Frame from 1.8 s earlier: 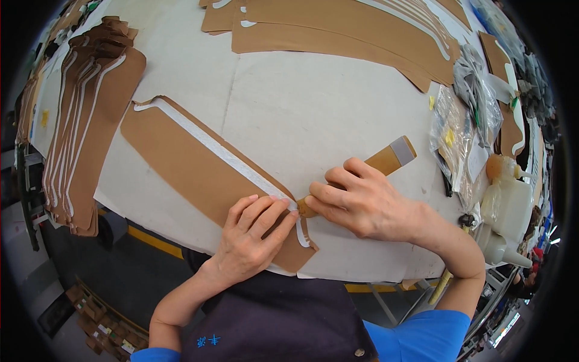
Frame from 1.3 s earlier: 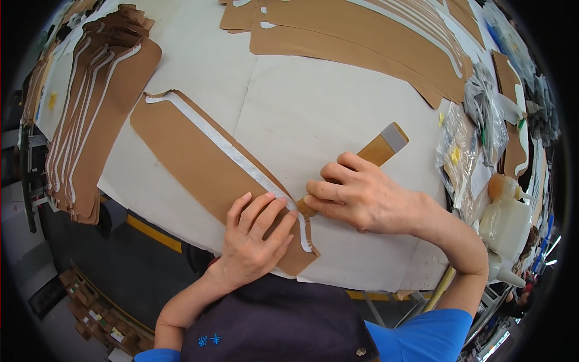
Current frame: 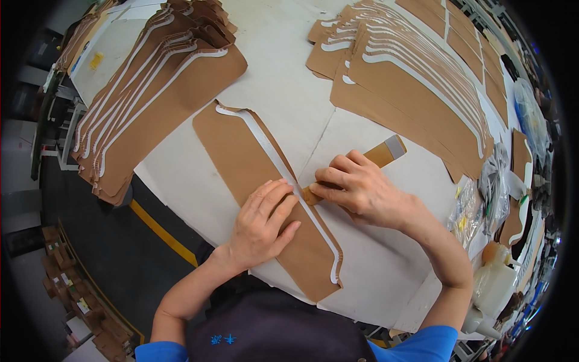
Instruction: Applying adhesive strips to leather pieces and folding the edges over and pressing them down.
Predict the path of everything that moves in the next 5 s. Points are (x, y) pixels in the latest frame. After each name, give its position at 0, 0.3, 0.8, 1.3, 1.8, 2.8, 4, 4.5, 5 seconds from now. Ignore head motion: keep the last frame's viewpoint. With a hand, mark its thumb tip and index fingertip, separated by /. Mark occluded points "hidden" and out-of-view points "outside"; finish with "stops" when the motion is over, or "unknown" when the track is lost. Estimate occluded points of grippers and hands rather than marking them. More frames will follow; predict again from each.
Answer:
brown leather piece with white strip: (264, 195) (261, 193) (260, 188) (256, 180) (259, 209) (257, 201) (272, 230) (274, 236) (271, 230)
flat bamboo folding tool with taped end: (356, 169) (346, 156) (326, 126) (303, 99) (311, 127) (286, 105) (403, 214) (410, 234) (412, 235)
left hand: (294, 224)/(297, 201) (284, 205)/(283, 180) (270, 181)/(266, 152) (263, 169)/(251, 135) (270, 202)/(256, 170) (269, 204)/(259, 172) (231, 162)/(245, 145) (265, 205)/(279, 181) (282, 231)/(298, 217)
right hand: (340, 202)/(319, 192) (331, 186)/(309, 176) (313, 155)/(290, 145) (293, 128)/(269, 119) (303, 160)/(276, 146) (286, 138)/(270, 140) (378, 206)/(382, 190) (394, 222)/(403, 206) (400, 222)/(407, 206)

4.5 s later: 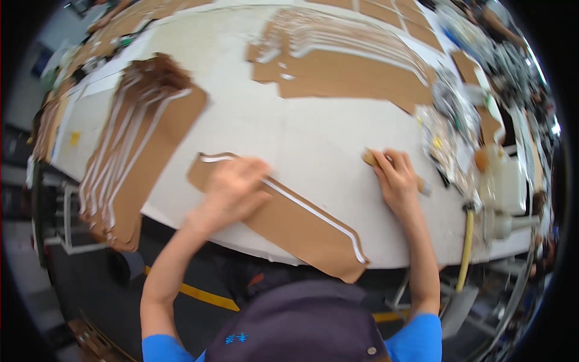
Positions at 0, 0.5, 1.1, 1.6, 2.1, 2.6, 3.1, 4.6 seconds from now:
brown leather piece with white strip: (279, 215) (277, 212) (271, 210) (280, 216) (135, 147) (143, 134) stops
flat bamboo folding tool with taped end: (396, 172) (398, 173) (398, 173) (401, 172) (413, 158) hidden hidden (416, 166)
brown leather piece with white strip: (357, 72) (357, 72) (357, 72) (357, 72) (357, 72) (359, 76) (361, 77) (291, 184)
left hand: (263, 197)/(265, 171) (286, 214)/(292, 194) (232, 180)/(229, 160) (253, 196)/(250, 184) (112, 162)/(106, 155) (303, 102)/(304, 97) (309, 94)/(309, 84) (265, 169)/(273, 150)
right hand: (378, 170)/(377, 151) (384, 168)/(381, 151) (385, 169)/(383, 151) (387, 168)/(386, 150) (399, 156)/(401, 140) (326, 92)/(325, 88) (322, 79)/(323, 77) (359, 189)/(355, 177)

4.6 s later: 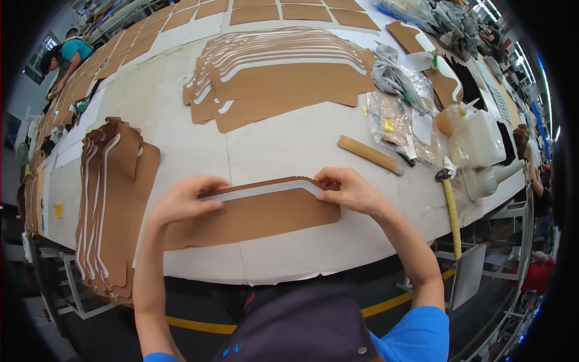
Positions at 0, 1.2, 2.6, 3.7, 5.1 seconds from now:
brown leather piece with white strip: (249, 213) (267, 216) (260, 211) (252, 219) (256, 216)
left hand: (223, 205)/(227, 185) (311, 200)/(315, 196) (304, 206)/(315, 200) (290, 216)/(303, 200) (203, 232)/(195, 219)
right hand: (316, 198)/(310, 187) (329, 206)/(327, 204) (338, 213)/(327, 208) (330, 212)/(321, 197) (216, 199)/(210, 197)

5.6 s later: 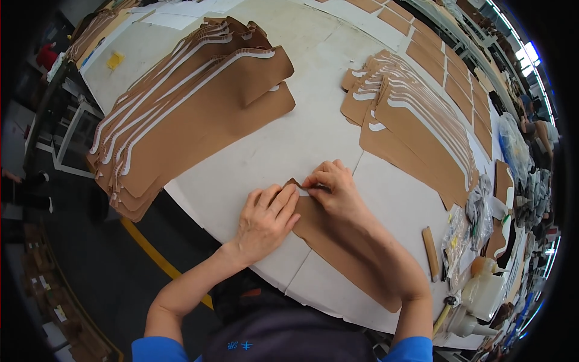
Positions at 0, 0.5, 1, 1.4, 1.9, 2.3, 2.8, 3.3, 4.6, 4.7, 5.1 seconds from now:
flat bamboo folding tool with taped end: (432, 253) (432, 253) (432, 253) (432, 253) (432, 253) (432, 253) (432, 253) (432, 253) (398, 289) (399, 287) (401, 282)
brown leather piece with white strip: (344, 246) (343, 242) (341, 242) (343, 245) (339, 239) (330, 233) (340, 235) (322, 219) (320, 236) stops
left hand: (293, 216)/(295, 194) (286, 207)/(294, 183) (289, 206)/(298, 184) (291, 208)/(301, 186) (281, 206)/(294, 187) (298, 199)/(302, 182) (286, 173)/(286, 169) (312, 192)/(322, 182) (347, 280)/(364, 270) stops
right hand: (310, 190)/(305, 188) (314, 195)/(299, 189) (322, 189)/(310, 184) (333, 195)/(313, 188) (327, 200)/(304, 187) (328, 199)/(303, 184) (315, 180)/(308, 174) (430, 256)/(440, 242) (376, 295)/(377, 276) (376, 293)/(378, 274) (378, 290)/(379, 271)

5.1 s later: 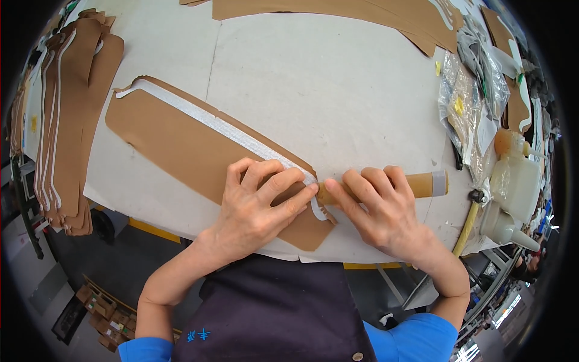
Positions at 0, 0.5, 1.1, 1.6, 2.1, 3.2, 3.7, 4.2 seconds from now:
flat bamboo folding tool with taped end: (384, 188) (383, 178) (384, 170) (376, 145) (358, 121) (305, 83) (269, 64) (224, 48)
brown leather piece with white strip: (215, 157) (214, 158) (215, 157) (213, 156) (212, 156) (203, 152) (199, 151) (191, 146)
left hand: (294, 205)/(315, 187) (292, 202)/(308, 186) (292, 202)/(307, 186) (292, 202)/(302, 178) (294, 205)/(292, 177) (263, 181)/(243, 147) (239, 171)/(218, 136) (211, 149)/(187, 117)
right hand: (352, 207)/(336, 178) (351, 202)/(331, 173) (349, 198)/(329, 173) (346, 186)/(322, 166) (331, 173)/(315, 158) (301, 138)/(266, 127) (279, 117)/(231, 110) (235, 91)/(199, 93)

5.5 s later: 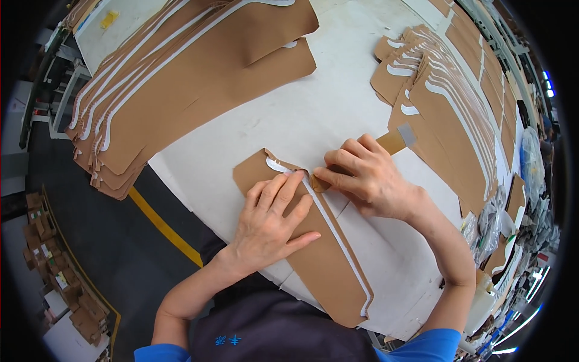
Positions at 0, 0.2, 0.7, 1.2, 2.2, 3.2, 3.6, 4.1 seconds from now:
flat bamboo folding tool with taped end: (364, 158) (359, 151) (358, 145) (347, 131) (425, 235) (430, 250) stops
brown leather piece with white strip: (306, 235) (304, 235) (303, 231) (302, 227) (311, 238) (284, 216) (180, 76) (196, 64)
left hand: (313, 234)/(305, 200) (311, 232)/(304, 193) (307, 226)/(305, 187) (303, 226)/(304, 190) (289, 203)/(294, 179) (246, 164)/(245, 151) (131, 80)/(127, 63) (405, 141)/(414, 132)
right hand: (346, 186)/(323, 175) (343, 182)/(320, 173) (343, 182)/(319, 171) (338, 174)/(316, 166) (410, 228)/(417, 209) (404, 272)/(420, 259) (422, 225)/(430, 214) (427, 125)/(432, 122)

